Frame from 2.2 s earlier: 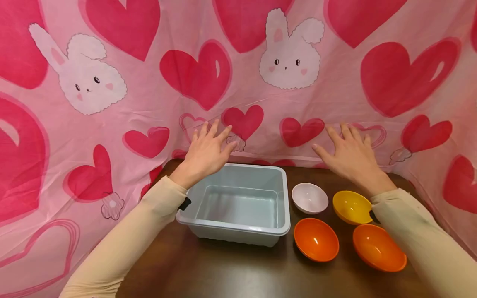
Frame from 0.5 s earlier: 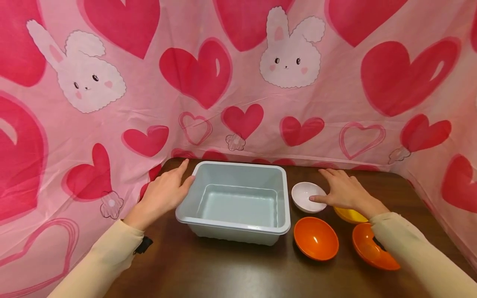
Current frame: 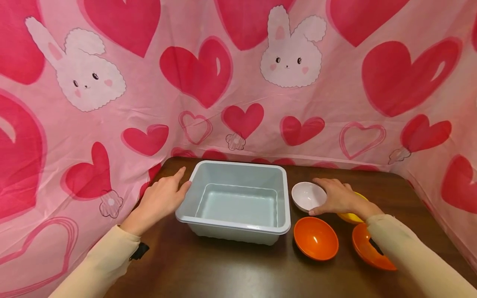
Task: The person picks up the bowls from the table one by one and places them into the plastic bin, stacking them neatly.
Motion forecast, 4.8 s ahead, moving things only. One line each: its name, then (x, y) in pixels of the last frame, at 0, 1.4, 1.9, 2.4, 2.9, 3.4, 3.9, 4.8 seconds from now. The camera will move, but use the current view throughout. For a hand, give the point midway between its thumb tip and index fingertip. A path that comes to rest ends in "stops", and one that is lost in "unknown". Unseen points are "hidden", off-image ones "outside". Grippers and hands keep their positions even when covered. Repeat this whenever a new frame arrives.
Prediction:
small white bowl: (309, 197) (308, 196) (309, 194) (311, 189) (315, 182) (314, 175) (314, 165) (290, 158)
left hand: (185, 176) (185, 184) (187, 185) (186, 190) (187, 197) stops
right hand: (313, 197) (311, 199) (312, 195) (315, 189) (319, 184) (318, 175) (318, 167) (295, 159)

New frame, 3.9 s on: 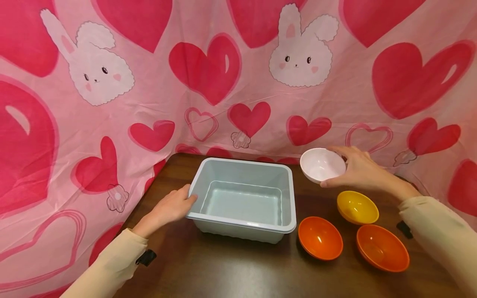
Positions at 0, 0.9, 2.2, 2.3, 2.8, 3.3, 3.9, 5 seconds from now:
small white bowl: (322, 166) (299, 157) (260, 171) (258, 173) (252, 180) (244, 181) (239, 188) (240, 197)
right hand: (325, 167) (302, 159) (260, 173) (260, 174) (255, 180) (247, 183) (241, 189) (243, 200)

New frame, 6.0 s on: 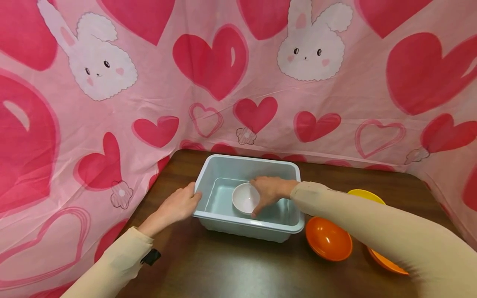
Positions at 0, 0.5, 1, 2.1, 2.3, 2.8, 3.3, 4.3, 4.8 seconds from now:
right hand: (250, 200) (248, 197) (256, 194) (281, 168) (291, 169) (328, 181) (341, 204) (341, 237) (339, 241)

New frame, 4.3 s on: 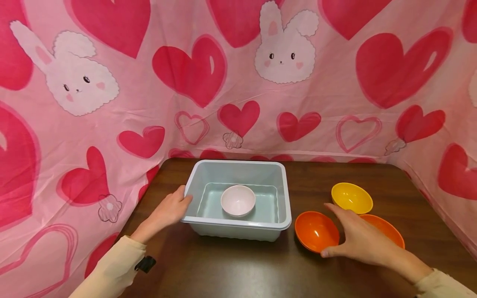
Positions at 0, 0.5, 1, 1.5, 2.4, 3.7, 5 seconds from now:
right hand: (325, 230) (323, 234) (320, 235) stops

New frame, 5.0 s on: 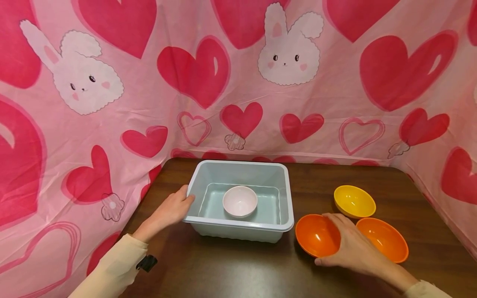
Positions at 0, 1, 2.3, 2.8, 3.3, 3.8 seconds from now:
orange bowl: (318, 236) (331, 218) (334, 199) (328, 191) (311, 181) (286, 176)
right hand: (320, 239) (332, 219) (336, 201) (328, 192) (309, 183) (287, 178)

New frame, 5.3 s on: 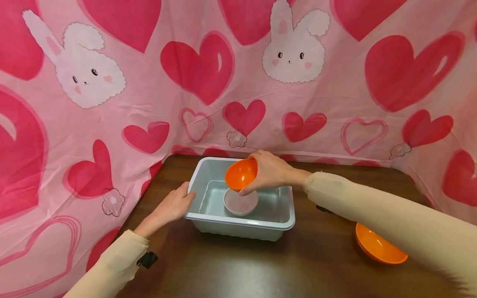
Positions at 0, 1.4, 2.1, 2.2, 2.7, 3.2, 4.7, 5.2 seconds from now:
orange bowl: (242, 175) (237, 190) (237, 195) (237, 196) (238, 198) stops
right hand: (244, 177) (242, 195) (241, 198) stops

